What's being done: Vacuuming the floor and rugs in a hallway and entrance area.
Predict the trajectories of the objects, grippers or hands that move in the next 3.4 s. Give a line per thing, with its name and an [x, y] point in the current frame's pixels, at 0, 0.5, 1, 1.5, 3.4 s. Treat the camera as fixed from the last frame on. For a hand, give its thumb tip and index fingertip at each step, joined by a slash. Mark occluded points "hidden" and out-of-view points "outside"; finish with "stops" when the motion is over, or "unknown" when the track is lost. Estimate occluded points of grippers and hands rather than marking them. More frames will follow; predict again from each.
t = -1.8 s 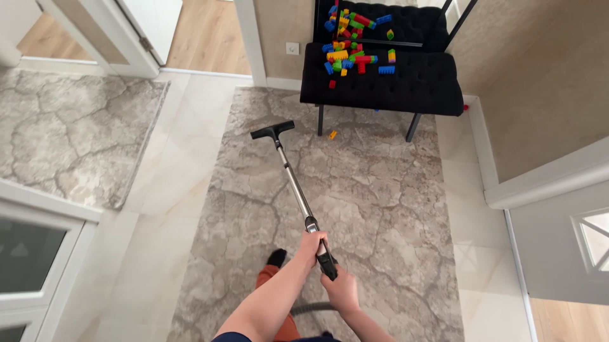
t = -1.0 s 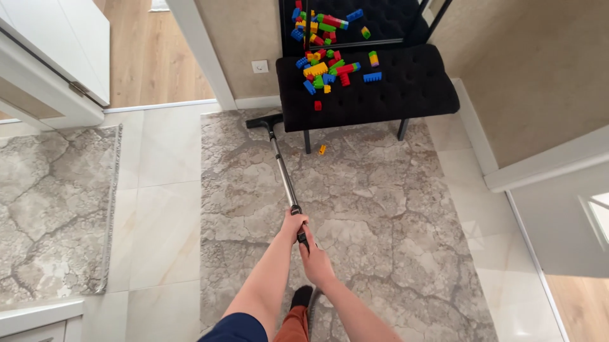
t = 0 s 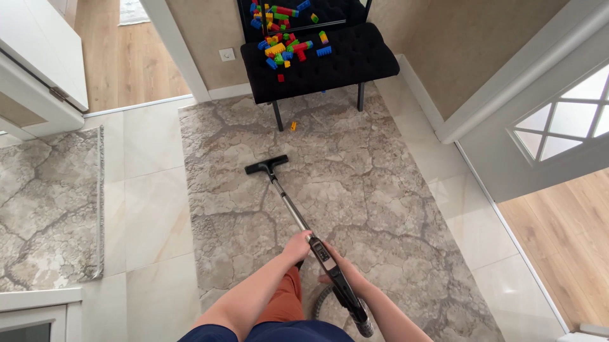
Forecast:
vacuum cleaner wand with black floor head: [299, 220] [324, 156] [363, 97] [380, 115] [446, 108]
left hand: [311, 241]/[314, 232] [345, 188]/[344, 183] [369, 107]/[365, 113] [397, 135]/[397, 132] [459, 138]/[464, 132]
right hand: [319, 277]/[323, 241] [355, 213]/[350, 183] [388, 123]/[384, 104] [433, 160]/[425, 140] [485, 157]/[481, 140]

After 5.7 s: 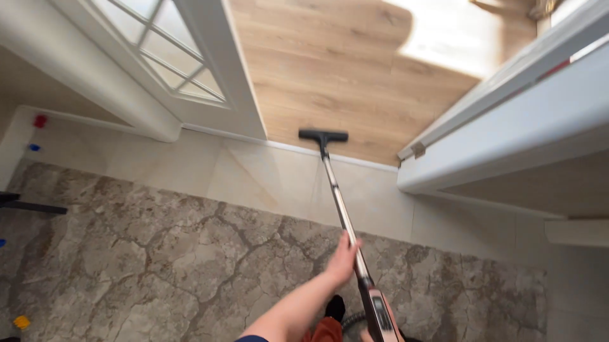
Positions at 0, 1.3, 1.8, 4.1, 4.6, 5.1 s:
vacuum cleaner wand with black floor head: [344, 219] [366, 165] [373, 151] [228, 257] [138, 214] [261, 257]
large grey marble-patterned rug: [228, 276] [228, 276] [318, 242] [180, 287] stops
left hand: [358, 254]/[362, 242] [301, 225]/[301, 220] [299, 228]/[298, 226] [232, 240]/[217, 244] [170, 220]/[148, 218] [300, 294]/[289, 271]
right hand: [361, 340]/[364, 321] [370, 216]/[384, 197] [377, 187]/[381, 181] [302, 326]/[268, 316] [188, 255]/[165, 240] unknown

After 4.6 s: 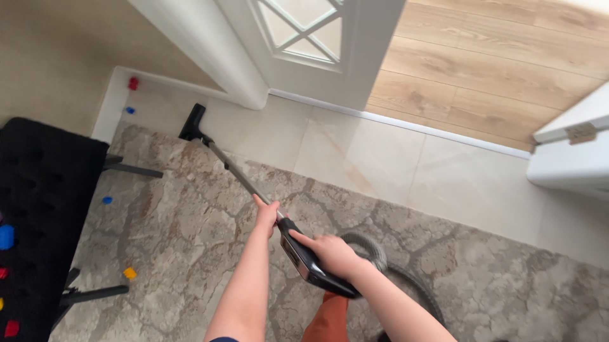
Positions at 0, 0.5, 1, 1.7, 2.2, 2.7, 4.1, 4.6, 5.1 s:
vacuum cleaner wand with black floor head: [255, 194] [371, 260] [481, 192] [478, 51] [477, 41] [433, 71] [403, 97] [478, 134] [569, 113]
left hand: [277, 202]/[253, 195] [421, 314]/[402, 282] [475, 236]/[476, 221] [488, 63]/[476, 66] [468, 68]/[467, 65] [448, 94]/[455, 90] [390, 109]/[388, 101] [503, 157]/[498, 143] [556, 150]/[564, 142]

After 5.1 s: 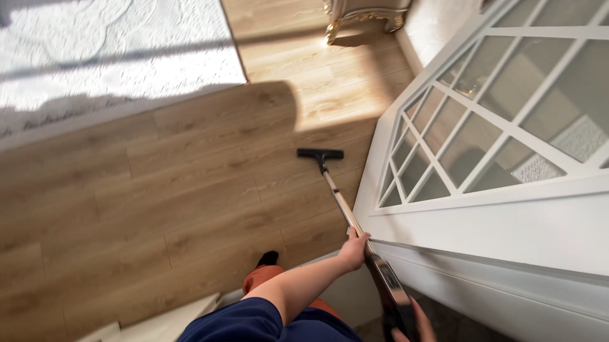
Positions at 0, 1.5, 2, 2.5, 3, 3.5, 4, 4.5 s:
vacuum cleaner wand with black floor head: [352, 223] outside outside outside [519, 338] outside outside outside
left hand: [368, 253]/[370, 236] outside outside outside [462, 330]/[478, 337] outside outside outside
right hand: [385, 310]/[402, 280] outside outside outside outside outside outside outside

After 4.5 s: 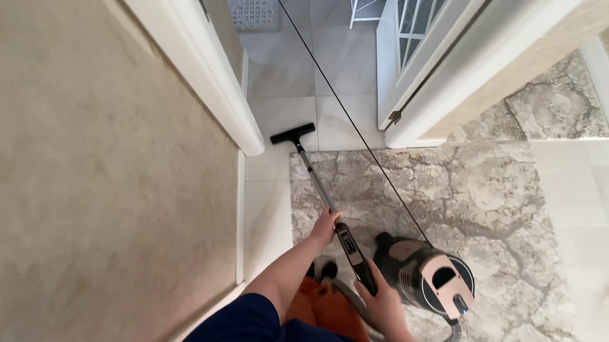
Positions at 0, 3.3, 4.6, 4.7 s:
vacuum cleaner wand with black floor head: [326, 201] hidden [361, 103] [363, 90]
large grey marble-patterned rug: [447, 233] [481, 217] [450, 88] [450, 88]
left hand: [337, 218]/[337, 204] [323, 219]/[324, 221] [292, 150]/[290, 153] [294, 143]/[293, 146]

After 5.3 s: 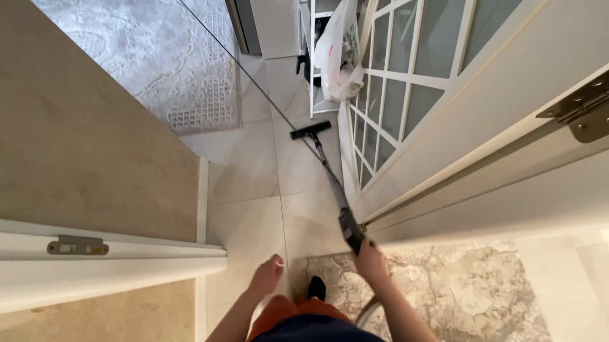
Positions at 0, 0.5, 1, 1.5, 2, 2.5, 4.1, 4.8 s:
vacuum cleaner wand with black floor head: [337, 190] [328, 169] [284, 187] [261, 144] [299, 227] [316, 330] outside outside
left hand: [281, 267]/[280, 264] [280, 234]/[280, 233] [302, 196]/[304, 203] [273, 165]/[279, 166] [326, 269]/[331, 252] outside/[335, 341] outside outside
right hand: [354, 251]/[366, 245] [345, 237]/[353, 223] [308, 252]/[313, 251] [264, 193]/[271, 193] [357, 307]/[358, 286] outside unknown

